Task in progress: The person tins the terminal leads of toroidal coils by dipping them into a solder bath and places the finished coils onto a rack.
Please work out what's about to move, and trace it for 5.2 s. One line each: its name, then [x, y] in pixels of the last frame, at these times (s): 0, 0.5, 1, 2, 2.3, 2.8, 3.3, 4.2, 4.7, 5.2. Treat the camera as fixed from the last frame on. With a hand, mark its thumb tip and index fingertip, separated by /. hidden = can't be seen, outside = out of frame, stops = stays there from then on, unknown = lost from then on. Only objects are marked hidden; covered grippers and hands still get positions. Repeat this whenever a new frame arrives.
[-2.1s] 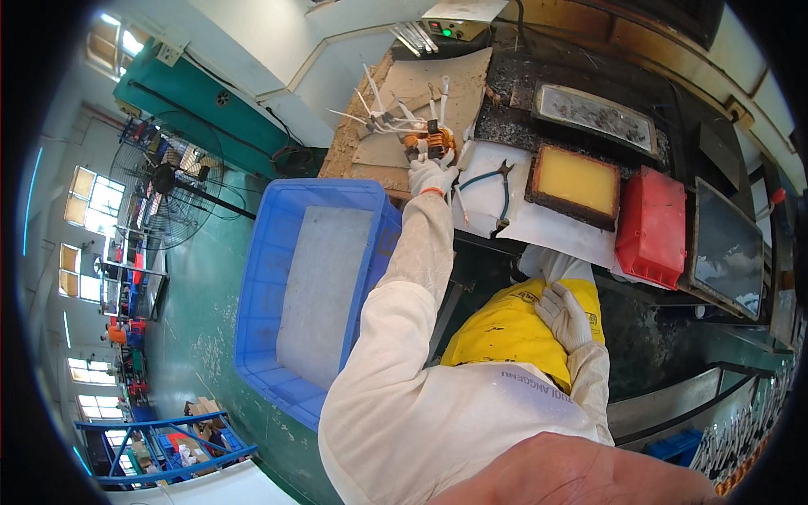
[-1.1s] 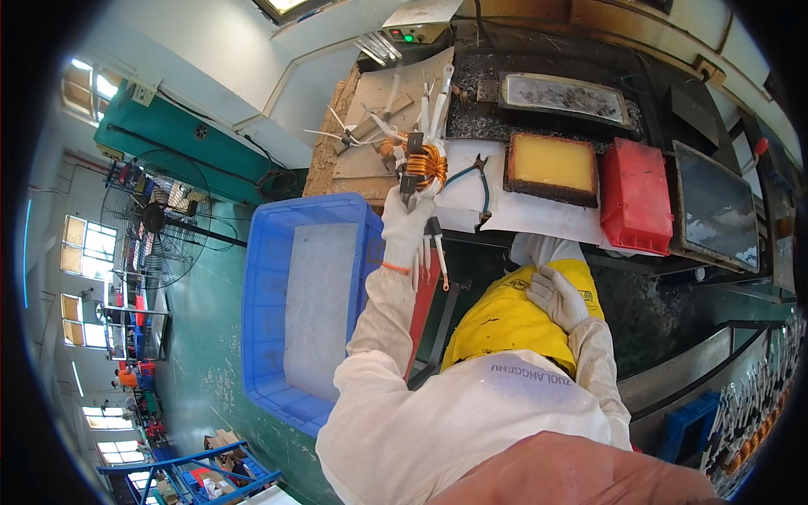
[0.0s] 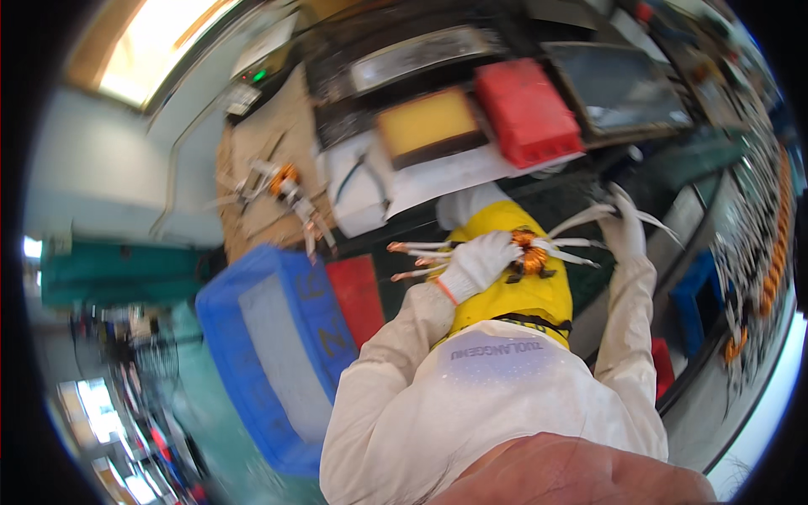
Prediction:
copper toroidal coil with white leads: [528, 252] [527, 255] [543, 258] [523, 248] [530, 243] [532, 237] [518, 225] [514, 244] [528, 228] [530, 229]
left hand: [513, 258]/[509, 254] [511, 258]/[508, 257] [518, 261]/[519, 259] [441, 246]/[445, 236] [447, 247]/[458, 242] [403, 248]/[413, 228] [384, 261]/[395, 251] [410, 248]/[419, 241] [458, 231]/[462, 221] [461, 221]/[470, 222]
right hand: [615, 202]/[612, 188] [621, 240]/[611, 254] [544, 271]/[535, 244] [526, 260]/[526, 231] [532, 256]/[535, 227] [536, 246]/[531, 220] [523, 233]/[512, 209] unknown

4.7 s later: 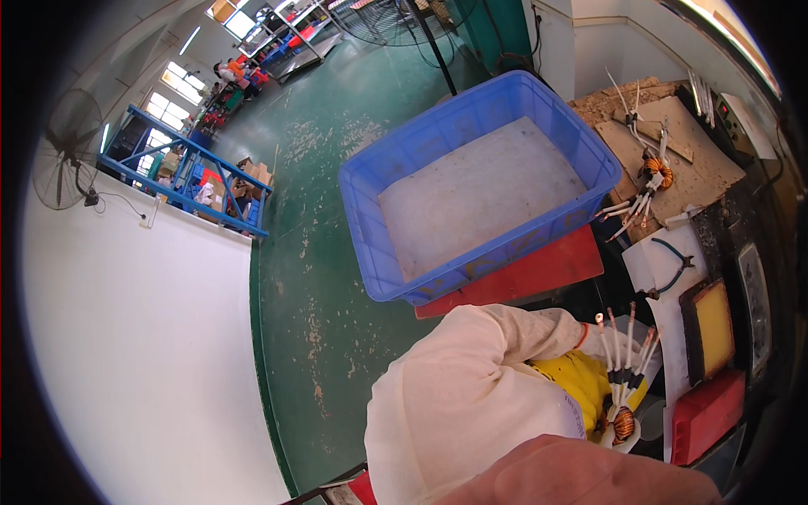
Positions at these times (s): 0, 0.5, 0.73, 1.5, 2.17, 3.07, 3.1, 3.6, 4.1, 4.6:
left hand: [635, 367]/[638, 365] [637, 365]/[632, 371] [634, 357]/[631, 366] [645, 357]/[639, 370] [646, 348]/[639, 359] [642, 344]/[646, 343] [640, 342]/[645, 341] [636, 350]/[638, 347] [618, 339]/[621, 333] [600, 317]/[605, 321]

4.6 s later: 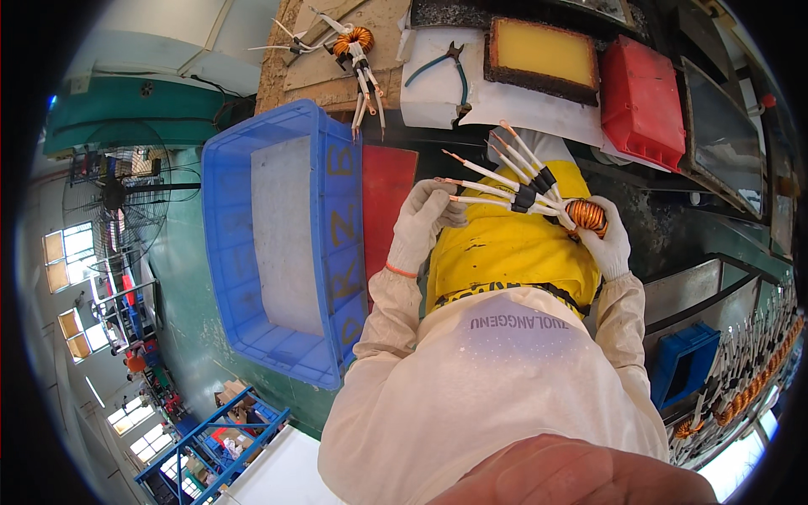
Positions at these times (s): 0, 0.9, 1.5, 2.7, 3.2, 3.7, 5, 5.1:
copper toroidal coil with white leads: [586, 216] [585, 217] [585, 212] [668, 85] [670, 88] [663, 91] [667, 85] [667, 85]
left hand: [443, 197]/[454, 189] [463, 176]/[457, 166] [419, 163]/[401, 142] [609, 159]/[606, 142] [643, 85]/[637, 64] [634, 86]/[632, 70] stops
right hand: [583, 229]/[592, 202] [581, 231]/[592, 203] [584, 226]/[596, 196] [678, 97]/[675, 64] [674, 95]/[673, 63] [666, 103]/[669, 72] [671, 97]/[668, 65] [671, 97]/[668, 65]

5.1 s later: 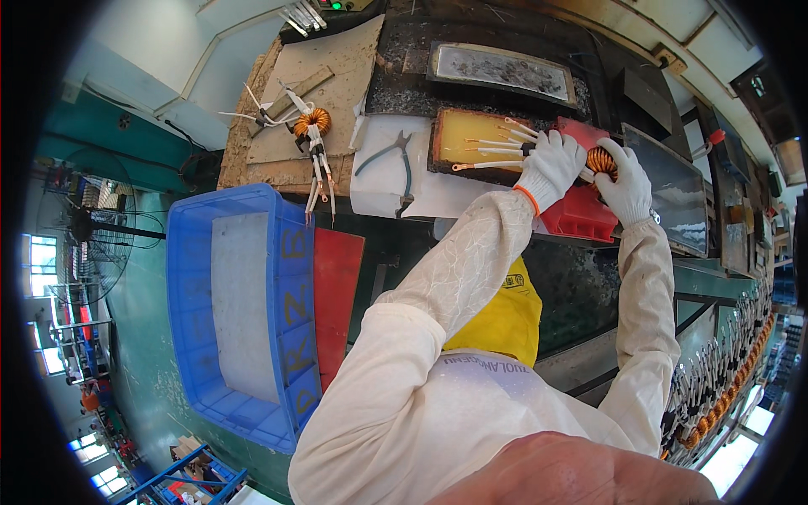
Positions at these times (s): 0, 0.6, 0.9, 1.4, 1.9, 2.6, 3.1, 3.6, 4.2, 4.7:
copper toroidal coil with white leads: [601, 162] [602, 167] [601, 162] [598, 157] [597, 156] [597, 153] [602, 173] [602, 171] [603, 173] [621, 158]
left hand: [568, 162]/[569, 151] [566, 165]/[575, 144] [564, 164]/[573, 148] [563, 160]/[566, 150] [563, 160]/[565, 150] [563, 162]/[565, 151] [569, 164]/[578, 149] [568, 165]/[580, 150] [568, 166]/[580, 152] [595, 194]/[596, 189]

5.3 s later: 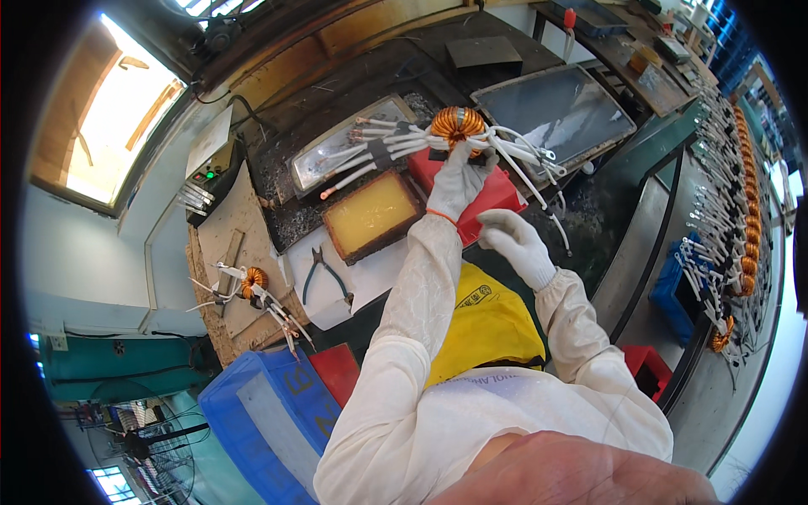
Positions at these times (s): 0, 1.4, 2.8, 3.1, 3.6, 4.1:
copper toroidal coil with white leads: [457, 126] [432, 117] [426, 118] stops
left hand: [463, 141]/[475, 134] [426, 125]/[456, 128] [416, 128]/[451, 125] stops
right hand: [493, 231]/[482, 215] [581, 219]/[569, 216] [591, 211]/[577, 205] stops

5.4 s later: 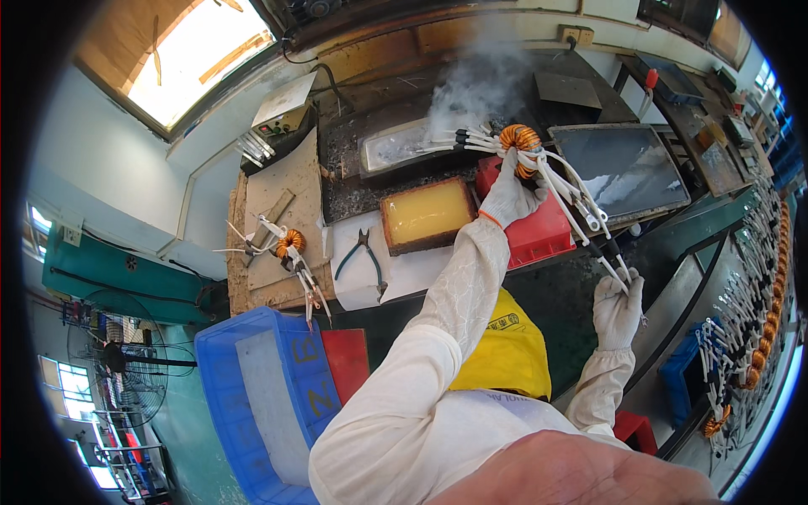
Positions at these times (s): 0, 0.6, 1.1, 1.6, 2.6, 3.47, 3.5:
copper toroidal coil with white leads: [519, 141] [542, 155] [549, 161] [554, 171] [574, 194] stops
left hand: [507, 147]/[534, 155] [530, 160]/[546, 167] [539, 166]/[550, 167] [541, 181]/[549, 180] [404, 162]/[369, 80] [299, 155]/[254, 98] [301, 155]/[257, 97]
right hand: [642, 281]/[633, 272] [594, 305]/[565, 302] [571, 190]/[590, 162] [550, 182]/[566, 160] [562, 202]/[588, 188] [567, 198]/[590, 184] [568, 197]/[590, 183]

